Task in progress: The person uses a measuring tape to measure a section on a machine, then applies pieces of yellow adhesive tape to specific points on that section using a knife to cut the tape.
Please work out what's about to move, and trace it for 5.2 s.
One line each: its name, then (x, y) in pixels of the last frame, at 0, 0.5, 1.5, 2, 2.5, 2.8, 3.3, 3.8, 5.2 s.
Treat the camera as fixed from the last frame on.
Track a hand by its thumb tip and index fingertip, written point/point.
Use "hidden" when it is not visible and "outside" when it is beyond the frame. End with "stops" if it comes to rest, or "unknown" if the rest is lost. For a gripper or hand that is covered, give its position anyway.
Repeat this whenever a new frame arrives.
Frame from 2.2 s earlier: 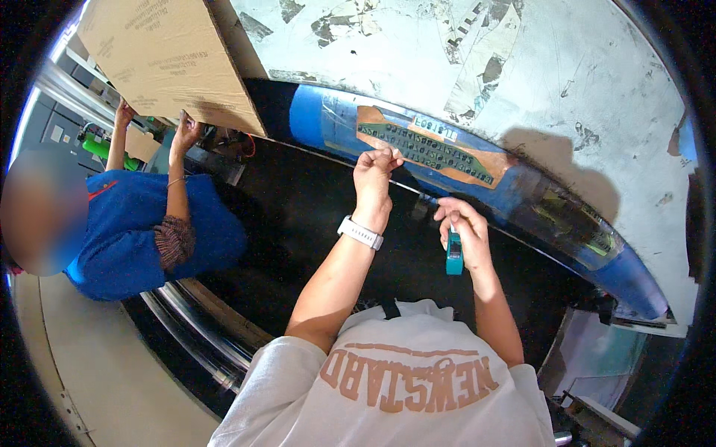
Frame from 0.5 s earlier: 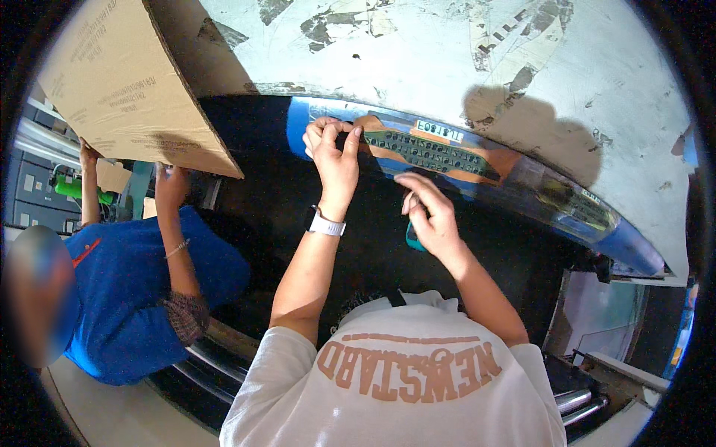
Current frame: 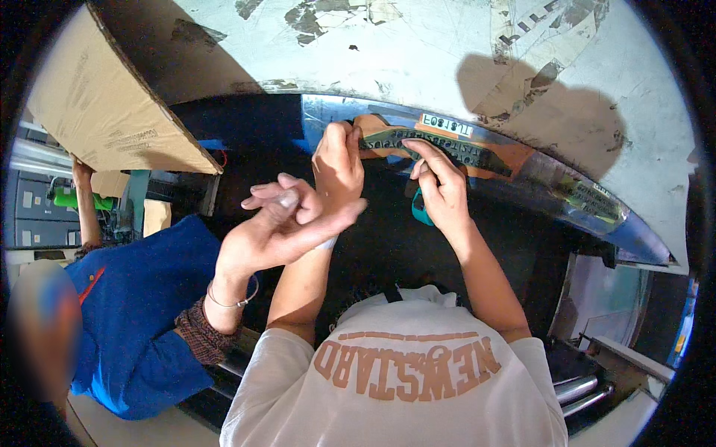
teal utility knife: (421, 207) (417, 218) (474, 272) (497, 296) (523, 287) (512, 280) (522, 280) (532, 280) (542, 282)
left hand: (361, 131)/(353, 133) (346, 144)/(357, 132) (346, 113)/(319, 117) (322, 114)/(303, 116) (331, 124)/(293, 123) (349, 142)/(303, 147) (371, 132)/(348, 112) (308, 125)/(310, 111) (496, 171)/(461, 167)
right hand: (422, 167)/(412, 143) (417, 179)/(405, 156) (471, 240)/(458, 236) (491, 268)/(481, 267) (521, 259)/(511, 259) (510, 258)/(498, 257) (496, 252)/(483, 254) (520, 259)/(512, 263) (533, 267)/(524, 271)

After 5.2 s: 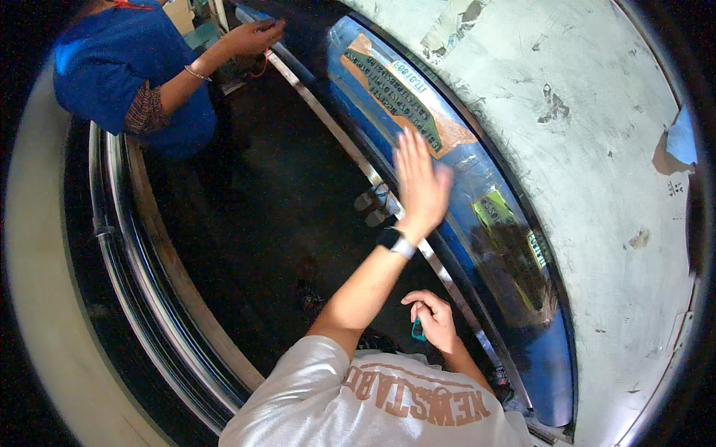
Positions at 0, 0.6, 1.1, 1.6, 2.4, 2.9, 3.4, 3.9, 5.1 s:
teal utility knife: (418, 327) (412, 307) (401, 294) (376, 283) hidden hidden hidden hidden hidden
left hand: (437, 161)/(408, 130) (409, 166)/(398, 133) (329, 65)/(306, 58) (341, 51)/(326, 41) (354, 40)/(322, 29) (363, 52)/(330, 35) (378, 72)/(359, 61) (395, 91)/(372, 72) (363, 92)/(376, 66)
right hand: (419, 306)/(407, 301) (412, 280)/(399, 275) (407, 270)/(397, 262) (377, 259)/(370, 248) (386, 258)/(380, 250) (387, 272)/(383, 265) (412, 305)/(407, 297) (418, 311)/(413, 303) (419, 299)/(411, 295)

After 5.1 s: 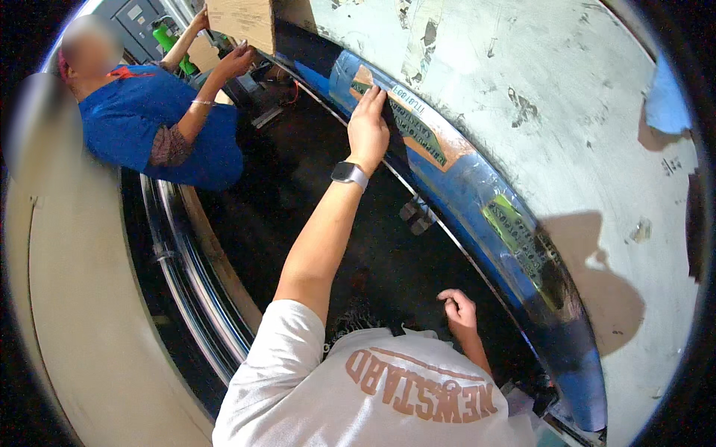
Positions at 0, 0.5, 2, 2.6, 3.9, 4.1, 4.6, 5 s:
teal utility knife: hidden (417, 271) hidden (331, 242) (413, 212) (415, 274) (423, 211) (400, 246)
left hand: (376, 116)/(382, 90) (357, 104)/(370, 82) (417, 155)/(427, 125) (360, 146)/(372, 128) (359, 177)/(376, 175) (364, 178)/(393, 179) (375, 166)/(404, 166) (356, 224)/(375, 231)
right hand: (451, 299)/(443, 296) (417, 246)/(409, 241) (391, 251)/(385, 245) (348, 223)/(344, 213) (411, 184)/(419, 154) (419, 240)/(422, 214) (419, 170)/(430, 145) (390, 223)/(390, 200)

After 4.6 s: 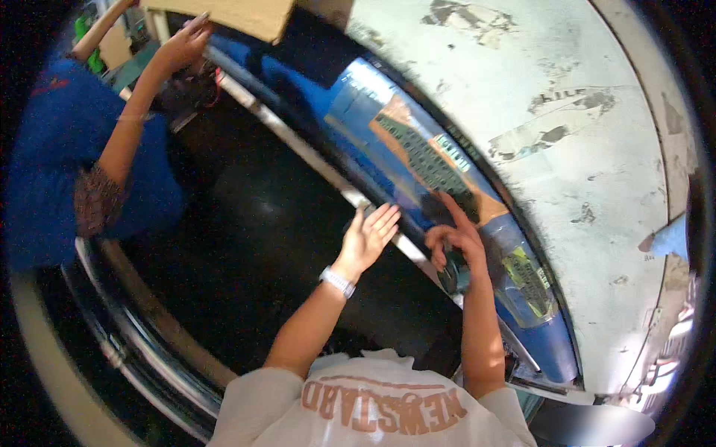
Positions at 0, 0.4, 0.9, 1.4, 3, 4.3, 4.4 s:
teal utility knife: (452, 272) (382, 282) hidden hidden hidden hidden hidden
left hand: (359, 206)/(389, 204) (323, 263)/(342, 266) (427, 225)/(421, 183) (318, 300)/(308, 293) (349, 228)/(344, 226) (421, 207)/(442, 178) (420, 208)/(441, 178)
right hand: (453, 233)/(444, 195) (367, 260)/(361, 234) (387, 297)/(382, 286) (376, 309)/(371, 301) unknown

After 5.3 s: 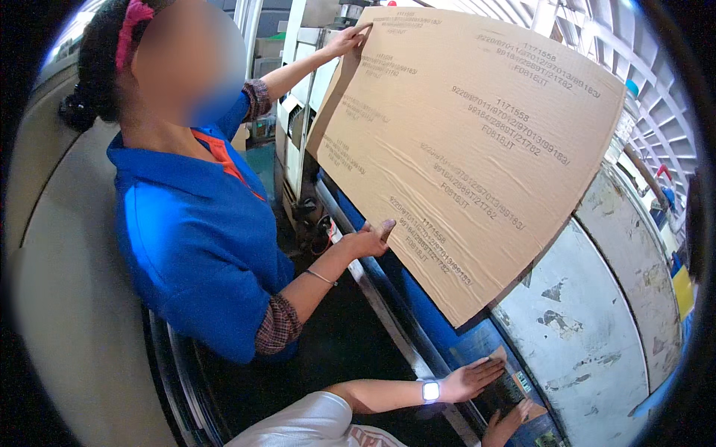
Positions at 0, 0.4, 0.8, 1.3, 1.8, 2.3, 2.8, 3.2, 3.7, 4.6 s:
left hand: (483, 390)/(503, 368) (482, 385)/(501, 366) (473, 381)/(496, 363) (468, 388)/(490, 368) (456, 391)/(476, 372) (469, 399)/(496, 380) (497, 413)/(521, 393) (497, 409)/(524, 392) (488, 408)/(502, 397) (481, 420)/(505, 400)
right hand: (501, 407)/(524, 398) (503, 412)/(528, 400) (501, 413)/(523, 405) (506, 413)/(526, 405) (503, 425)/(525, 412) (490, 422)/(514, 413) (502, 420)/(527, 411) (498, 419)/(524, 406) (498, 429)/(504, 421) (512, 411)/(499, 413)

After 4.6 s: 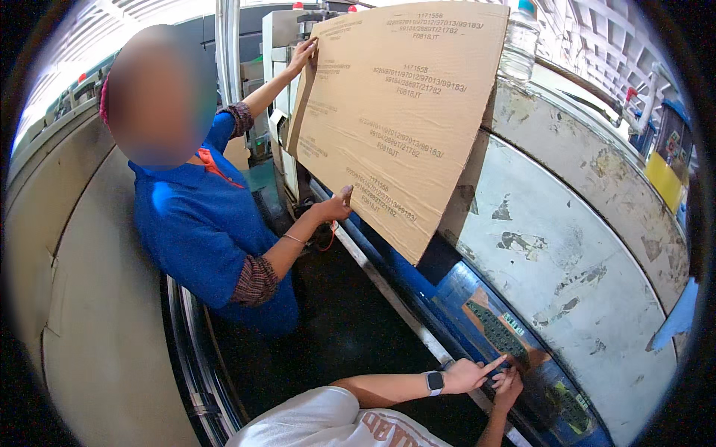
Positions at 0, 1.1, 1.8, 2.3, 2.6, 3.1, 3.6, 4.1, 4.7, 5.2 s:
left hand: (481, 379)/(502, 353) (483, 380)/(505, 348) (478, 373)/(500, 345) (475, 382)/(480, 372) (451, 399)/(459, 379) (448, 408)/(453, 387) (432, 406)/(437, 385) (413, 398)/(416, 378) (399, 392)/(402, 373) (394, 391)/(400, 379)
right hand: (514, 366)/(502, 371) (509, 364)/(499, 369) (515, 354)/(497, 372) (482, 368)/(488, 371) (462, 370)/(478, 371) (463, 353)/(476, 356) (448, 342)/(460, 344) (432, 329)/(444, 331) (426, 314)/(441, 315) (430, 327)/(444, 330)

